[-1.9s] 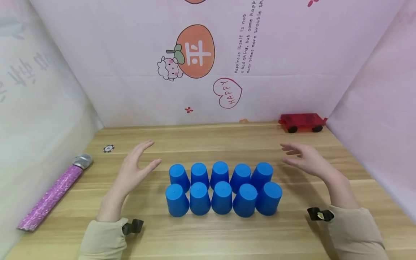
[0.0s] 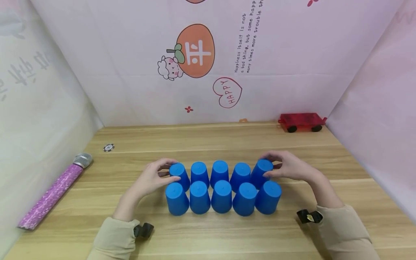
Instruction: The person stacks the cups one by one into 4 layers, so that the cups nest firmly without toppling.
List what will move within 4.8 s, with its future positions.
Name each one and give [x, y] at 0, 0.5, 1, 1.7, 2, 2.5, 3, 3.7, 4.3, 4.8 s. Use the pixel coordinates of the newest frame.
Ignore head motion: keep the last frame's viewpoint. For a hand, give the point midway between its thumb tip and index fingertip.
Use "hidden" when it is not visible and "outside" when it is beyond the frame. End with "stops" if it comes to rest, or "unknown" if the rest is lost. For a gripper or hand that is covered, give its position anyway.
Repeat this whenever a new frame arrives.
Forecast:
blue plastic cup: [262, 172] [259, 161] [242, 152] [230, 154] stops
blue plastic cup: [179, 176] [179, 176] [179, 176] [179, 175] [179, 175] [178, 175] [172, 169] [181, 157] [196, 153] [206, 154]
left hand: [183, 170] [183, 170] [183, 171] [183, 171] [183, 171] [182, 170] [177, 161] [186, 149] [202, 145] [212, 148]
right hand: [265, 167] [262, 153] [246, 146] [232, 147] [231, 148] [241, 144] [251, 152] [256, 165] [250, 170] [246, 171]

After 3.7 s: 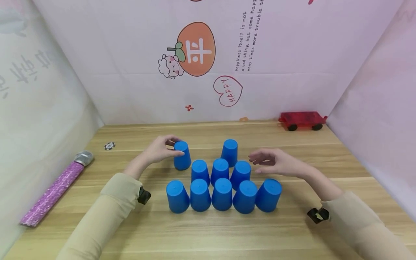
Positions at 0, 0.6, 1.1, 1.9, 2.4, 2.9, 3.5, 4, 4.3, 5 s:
blue plastic cup: [182, 155] [197, 152] [206, 153] [210, 152] stops
blue plastic cup: [240, 173] [240, 173] [240, 174] [240, 173] [242, 172] [252, 165] [257, 154] [248, 153] stops
left hand: [187, 147] [202, 144] [213, 146] [213, 144] [199, 141] [185, 145] [185, 160] [194, 165] [198, 166] [202, 168]
right hand: [257, 163] [251, 169] [247, 170] [246, 170] [248, 168] [259, 157] [262, 145] [253, 146] stops

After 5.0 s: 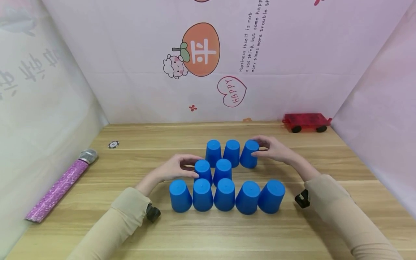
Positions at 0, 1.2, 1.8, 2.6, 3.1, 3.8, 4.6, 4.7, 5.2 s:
blue plastic cup: [203, 172] [189, 170] [181, 157] [188, 153] [194, 155] stops
blue plastic cup: [272, 196] [272, 196] [272, 196] [271, 197] [271, 196] [271, 196] [273, 158] [270, 154] [258, 136]
left hand: [206, 168] [191, 162] [184, 148] [191, 145] [197, 147] [198, 147] [180, 145] [180, 146] [179, 148]
right hand: [255, 147] [272, 148] [291, 171] [277, 188] [276, 188] [277, 186] [280, 149] [277, 144] [265, 126]

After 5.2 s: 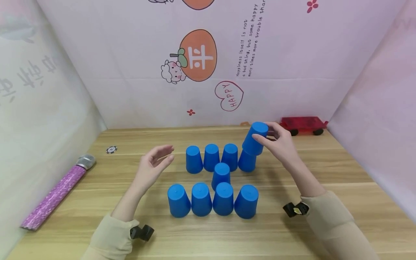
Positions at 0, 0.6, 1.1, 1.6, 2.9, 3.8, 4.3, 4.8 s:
blue plastic cup: [255, 139] [243, 137] stops
blue plastic cup: [179, 201] [179, 201] [179, 201] [179, 200] [173, 171] [182, 141] [193, 137] [200, 138]
left hand: [177, 152] [175, 162] [181, 179] [185, 193] [176, 163] [185, 133] [196, 129] [204, 129]
right hand: [262, 129] [248, 127] [247, 129] [247, 129] [268, 136] [255, 192] [251, 194] [250, 194]

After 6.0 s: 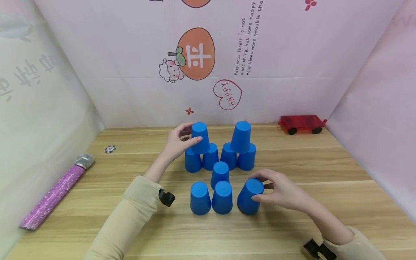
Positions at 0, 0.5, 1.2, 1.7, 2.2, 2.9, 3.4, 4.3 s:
blue plastic cup: [250, 196] [262, 179] [257, 137] [232, 115] [222, 121] [220, 136] stops
left hand: [201, 130] [187, 137] [179, 157] [193, 173] [203, 186] [206, 190] [205, 191] [201, 184]
right hand: [255, 187] [268, 173] [265, 128] [237, 106] [224, 113] [221, 128] [222, 128] [227, 112]

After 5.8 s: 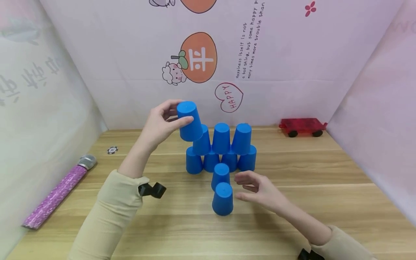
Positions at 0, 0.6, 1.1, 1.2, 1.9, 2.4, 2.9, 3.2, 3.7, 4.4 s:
blue plastic cup: [189, 121] [206, 111] [210, 115] stops
blue plastic cup: [223, 199] [223, 199] [222, 199] [222, 199] [223, 199] [235, 192] [255, 170] [268, 140] [250, 114] [234, 115]
left hand: [192, 110] [211, 99] [216, 104] [216, 104] [215, 105] [196, 108] [184, 135] [193, 149] [212, 163] [223, 168]
right hand: [239, 185] [230, 193] [227, 194] [226, 194] [227, 194] [239, 184] [261, 161] [273, 132] [255, 104] [239, 106]

